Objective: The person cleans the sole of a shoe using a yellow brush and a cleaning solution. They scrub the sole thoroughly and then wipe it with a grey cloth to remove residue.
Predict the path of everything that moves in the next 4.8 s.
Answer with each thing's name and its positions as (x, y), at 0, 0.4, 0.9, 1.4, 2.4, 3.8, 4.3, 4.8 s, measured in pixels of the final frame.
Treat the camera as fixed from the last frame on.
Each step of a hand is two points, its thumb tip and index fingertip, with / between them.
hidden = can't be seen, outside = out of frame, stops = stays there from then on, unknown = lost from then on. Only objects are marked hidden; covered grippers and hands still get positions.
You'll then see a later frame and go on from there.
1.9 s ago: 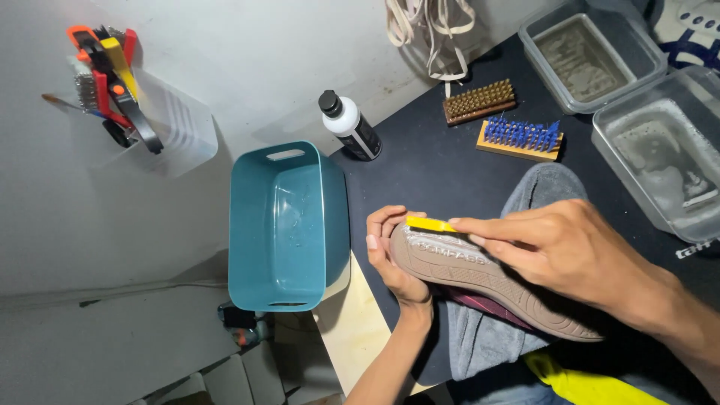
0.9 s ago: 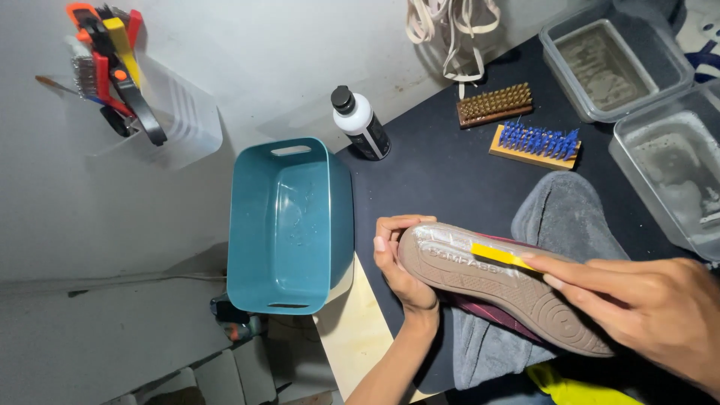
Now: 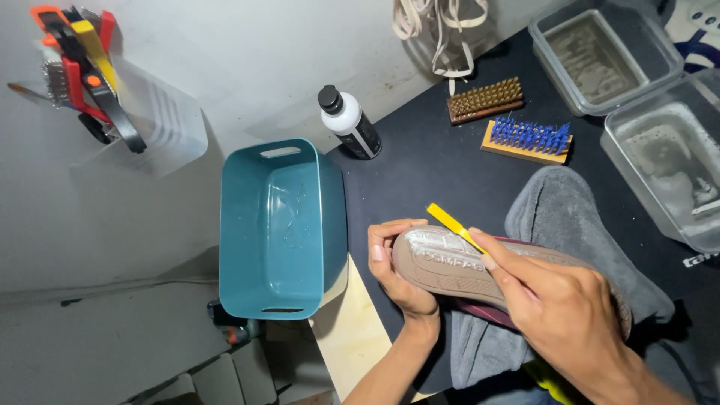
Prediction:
maroon shoe with brown sole: (484, 277) (499, 279) (508, 267) (506, 269) (508, 270) stops
yellow brush: (467, 235) (548, 275) (508, 272) (519, 276) (506, 271) (467, 256) (467, 258) (469, 263)
left hand: (374, 249)/(411, 232) (367, 256)/(401, 239) (371, 268)/(410, 238) (374, 269)/(411, 243) stops
right hand: (494, 265)/(476, 233) (576, 302)/(557, 265) (557, 303)/(523, 265) (573, 303)/(537, 268) (561, 301)/(522, 269) (511, 295)/(473, 254) (510, 298)/(476, 259) (514, 300)/(482, 263)

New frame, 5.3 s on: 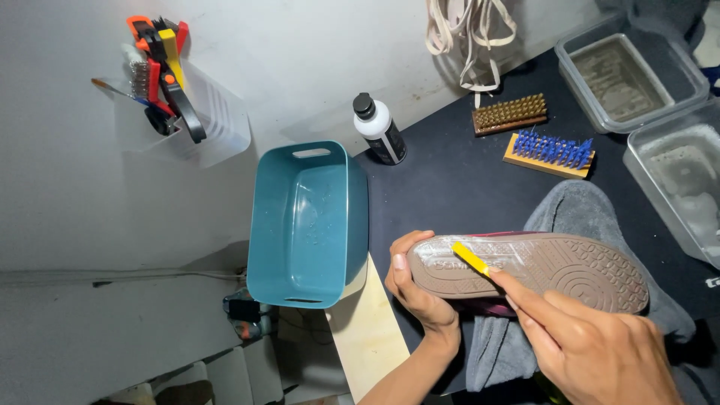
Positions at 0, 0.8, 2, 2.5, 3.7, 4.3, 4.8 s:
maroon shoe with brown sole: (526, 270) (529, 260) (529, 257) (498, 277) (477, 274) stops
yellow brush: (486, 269) (453, 240) (447, 243) (528, 257) (468, 273) (486, 270) (472, 267)
left hand: (395, 261)/(434, 241) (396, 260)/(419, 249) (399, 264)/(418, 255) (378, 269)/(411, 253) stops
right hand: (530, 308)/(499, 268) (492, 288)/(467, 244) (492, 285)/(459, 242) (557, 272)/(526, 244) (523, 294)/(484, 265) (545, 299)/(500, 267) (533, 299)/(488, 265)

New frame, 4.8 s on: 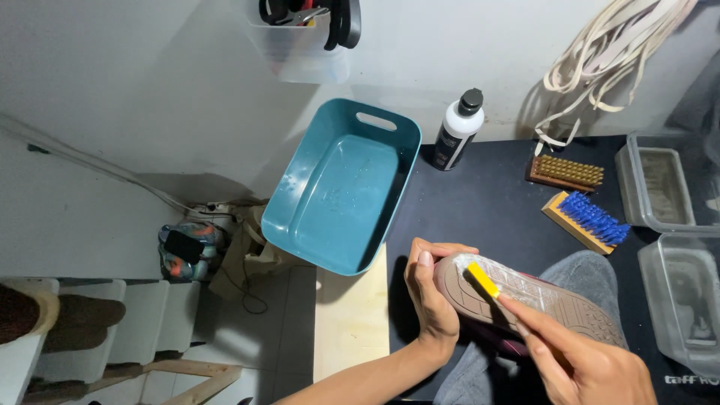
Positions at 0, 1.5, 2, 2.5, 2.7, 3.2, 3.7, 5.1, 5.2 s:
maroon shoe with brown sole: (529, 301) (529, 323) (537, 327) (530, 323) (532, 321) (525, 318) (539, 314) (546, 317) (546, 317)
yellow brush: (494, 292) (515, 259) (460, 256) (539, 272) (584, 315) (502, 263) (577, 345) (538, 345) (537, 316)
left hand: (423, 255)/(452, 262) (432, 244)/(453, 244) (433, 245)/(464, 250) (434, 244)/(472, 250) (434, 244)/(471, 250) (438, 246)/(470, 251) (435, 250)/(468, 251) (433, 256)/(461, 258) (435, 257)/(461, 258)
right hand: (543, 341)/(512, 297) (549, 268)/(525, 260) (476, 248)/(456, 253) (574, 285)/(549, 268) (618, 335)/(595, 310) (536, 294)/(514, 269) (617, 386)/(599, 338) (553, 399)/(554, 344) (550, 375)/(548, 318)

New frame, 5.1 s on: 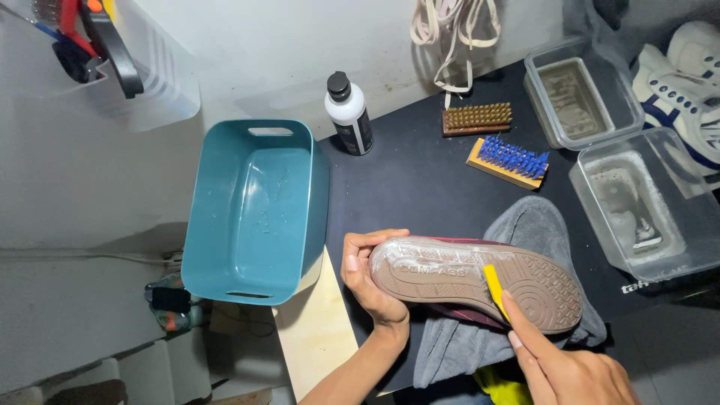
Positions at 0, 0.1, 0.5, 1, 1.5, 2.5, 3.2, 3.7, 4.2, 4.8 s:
maroon shoe with brown sole: (476, 282) (476, 282) (478, 282) (479, 280) (479, 282) (450, 282) (461, 284) (473, 285) (477, 284) (469, 286)
yellow brush: (498, 298) (489, 271) (500, 305) (499, 308) (505, 302) (411, 262) (425, 259) (479, 250) (498, 254) (443, 259)
right hand: (524, 346)/(512, 293) (514, 326)/(498, 271) (537, 349)/(516, 305) (535, 357)/(515, 305) (551, 348)/(519, 298) (470, 289)/(419, 259) (472, 288)/(435, 260) (532, 278)/(486, 246) (549, 280)/(502, 245) (476, 290)/(447, 252)

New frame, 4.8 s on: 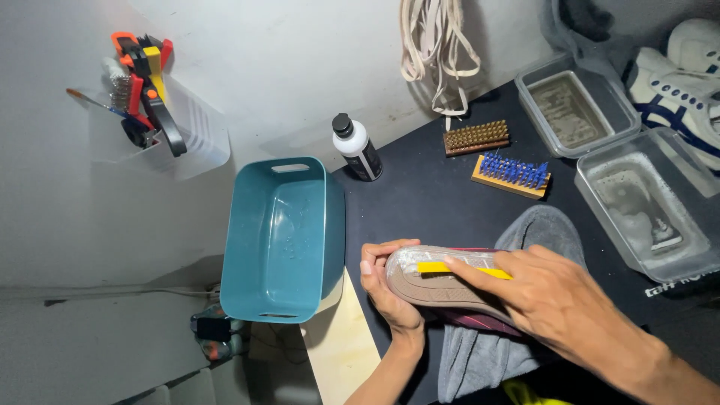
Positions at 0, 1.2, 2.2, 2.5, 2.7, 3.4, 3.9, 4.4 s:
maroon shoe with brown sole: (472, 291) (487, 289) (481, 284) (486, 282) (477, 281) (464, 284) (487, 274) (495, 281)
yellow brush: (448, 268) (490, 262) (474, 247) (490, 288) (478, 265) (461, 251) (449, 253) (460, 262)
right hand: (482, 295)/(450, 260) (531, 308)/(493, 254) (508, 294)/(475, 247) (524, 339)/(496, 289) (502, 314)/(479, 263) (487, 288)/(462, 247) (475, 290)/(446, 247) (493, 312)/(460, 258)

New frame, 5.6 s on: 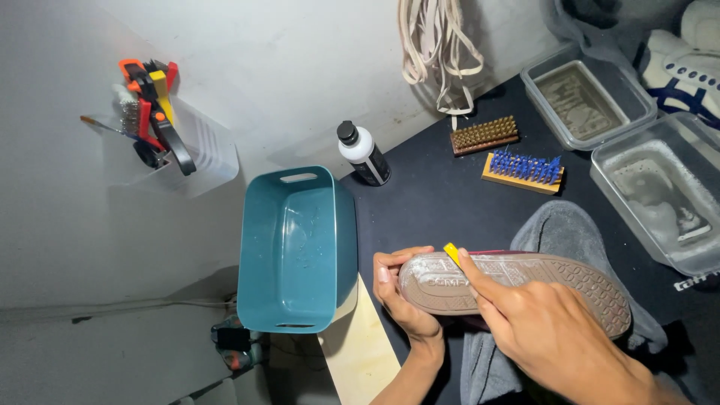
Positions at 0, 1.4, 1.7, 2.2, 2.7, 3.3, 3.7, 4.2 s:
maroon shoe with brown sole: (513, 279) (514, 277) (512, 276) (508, 282) (508, 277) (509, 284) (533, 278) (454, 293)
yellow brush: (454, 255) (445, 265) (430, 266) (438, 273) (452, 265) (432, 281) (411, 252) (406, 267)
right hand: (486, 307)/(457, 256) (477, 306)/(443, 262) (459, 311)/(432, 265) (470, 314)/(443, 272) (487, 306)/(456, 264) (469, 324)/(436, 281) (443, 287)/(410, 249) (460, 295)/(412, 274)

